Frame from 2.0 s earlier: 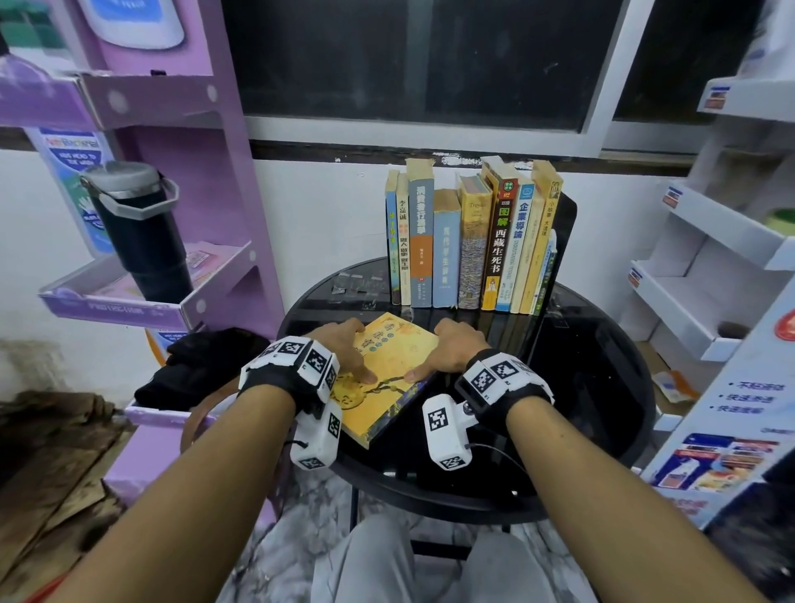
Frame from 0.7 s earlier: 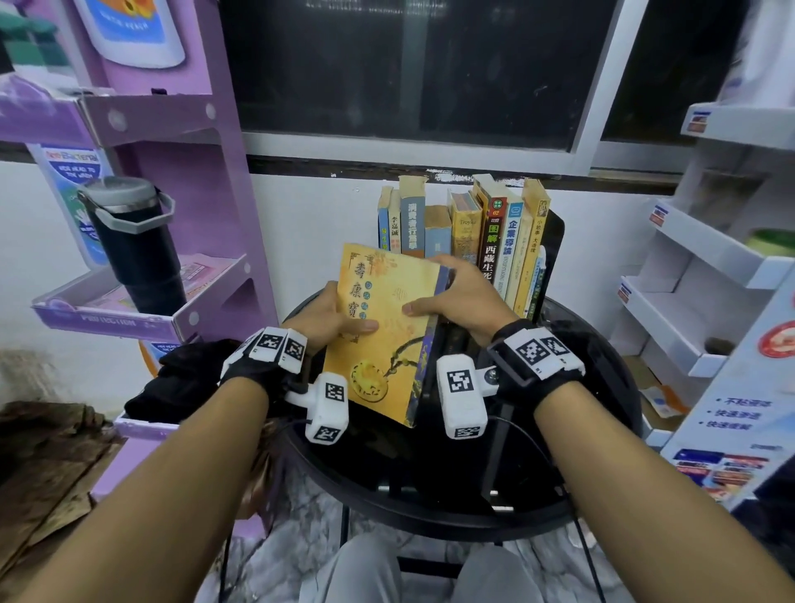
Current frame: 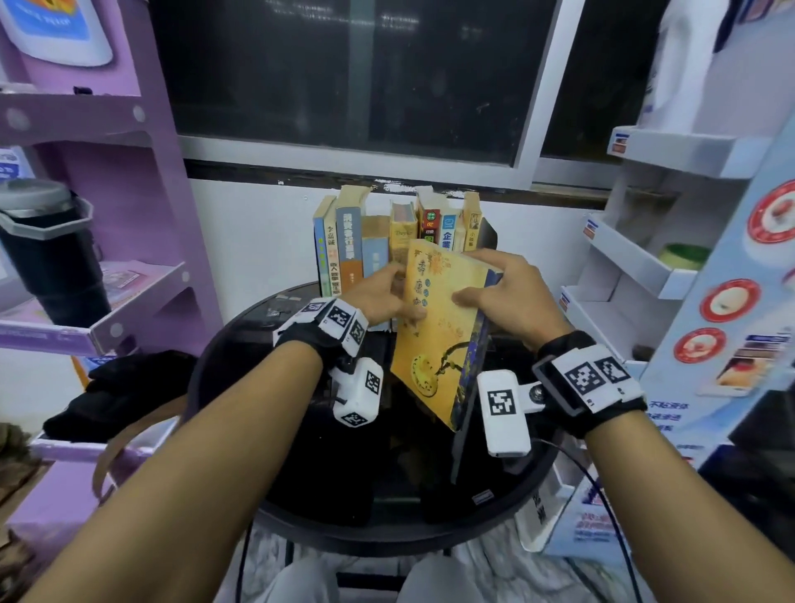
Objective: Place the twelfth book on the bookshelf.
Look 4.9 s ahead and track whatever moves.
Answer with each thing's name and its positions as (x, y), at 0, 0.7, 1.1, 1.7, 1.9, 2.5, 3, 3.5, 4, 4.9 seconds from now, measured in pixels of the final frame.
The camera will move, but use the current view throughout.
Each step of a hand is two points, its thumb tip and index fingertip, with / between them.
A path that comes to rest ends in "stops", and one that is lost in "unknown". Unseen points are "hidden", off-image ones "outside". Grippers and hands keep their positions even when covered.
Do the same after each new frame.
yellow book with dark blue spine: (440, 333) (560, 284) (562, 250) (529, 204) (525, 202) (500, 229) (492, 247) (487, 253) stops
left hand: (426, 312)/(415, 277) (495, 253)/(488, 195) (487, 272)/(477, 209) (483, 261)/(465, 210) (481, 266)/(465, 209) (479, 274)/(467, 209) (478, 273)/(470, 208) (481, 281)/(469, 208) (482, 280)/(474, 208) (483, 277)/(478, 206)
right hand: (454, 294)/(452, 257) (570, 249)/(573, 221) (572, 216)/(578, 185) (549, 170)/(562, 143) (545, 174)/(558, 149) (510, 211)/(517, 189) (497, 226)/(502, 210) (490, 236)/(496, 210) (479, 238)/(488, 216) (476, 252)/(487, 217)

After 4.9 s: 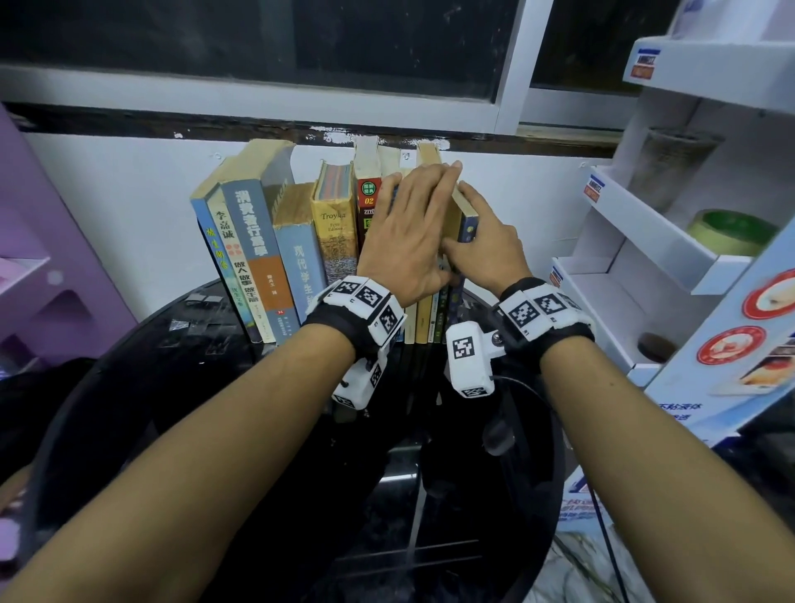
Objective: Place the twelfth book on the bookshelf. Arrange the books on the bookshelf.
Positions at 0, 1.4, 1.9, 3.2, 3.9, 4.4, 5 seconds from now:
yellow book with dark blue spine: (461, 242) (457, 260) (474, 250) (460, 254) (465, 246) stops
left hand: (456, 273)/(448, 171) (249, 241)/(224, 207) (275, 239)/(255, 209) (260, 243)/(236, 214) (210, 194)/(190, 149) (224, 178)/(223, 129) (260, 208)/(261, 154)
right hand: (447, 235)/(462, 183) (418, 270)/(448, 245) (437, 269)/(462, 248) (423, 270)/(449, 245) (369, 252)/(377, 221) (251, 322)/(223, 280) (257, 321)/(225, 278)

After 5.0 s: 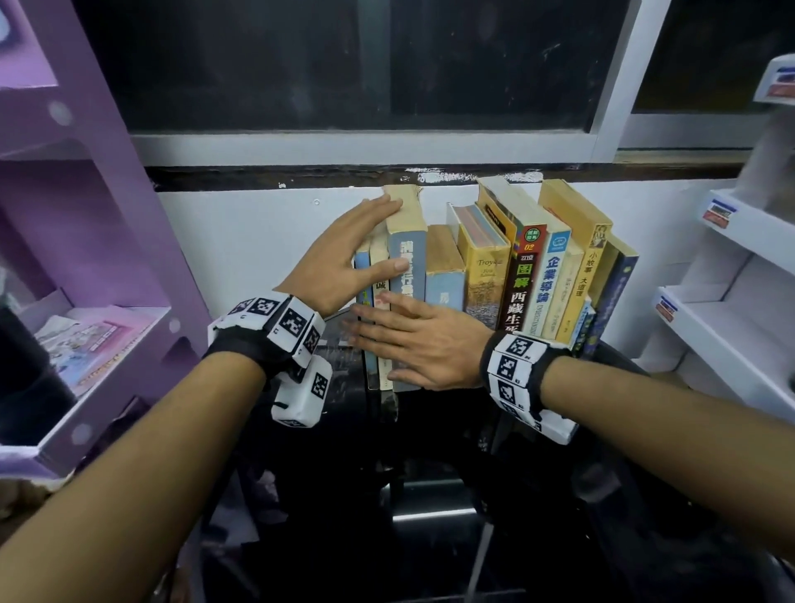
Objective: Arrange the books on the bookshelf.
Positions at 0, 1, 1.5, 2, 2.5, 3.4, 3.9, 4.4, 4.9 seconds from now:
left hand: (403, 258)/(397, 204) (403, 259)/(396, 205) (497, 239)/(499, 188) (489, 264)/(511, 192) (484, 263)/(506, 188) (569, 255)/(571, 198) (543, 260)/(564, 199) (553, 263)/(571, 203) (637, 253)/(644, 197)
right hand: (386, 371)/(354, 327) (390, 367)/(352, 329) (461, 376)/(423, 336) (454, 379)/(415, 337) (457, 378)/(416, 332) (509, 376)/(468, 331) (504, 376)/(462, 327) (511, 382)/(468, 337) (541, 390)/(497, 348)

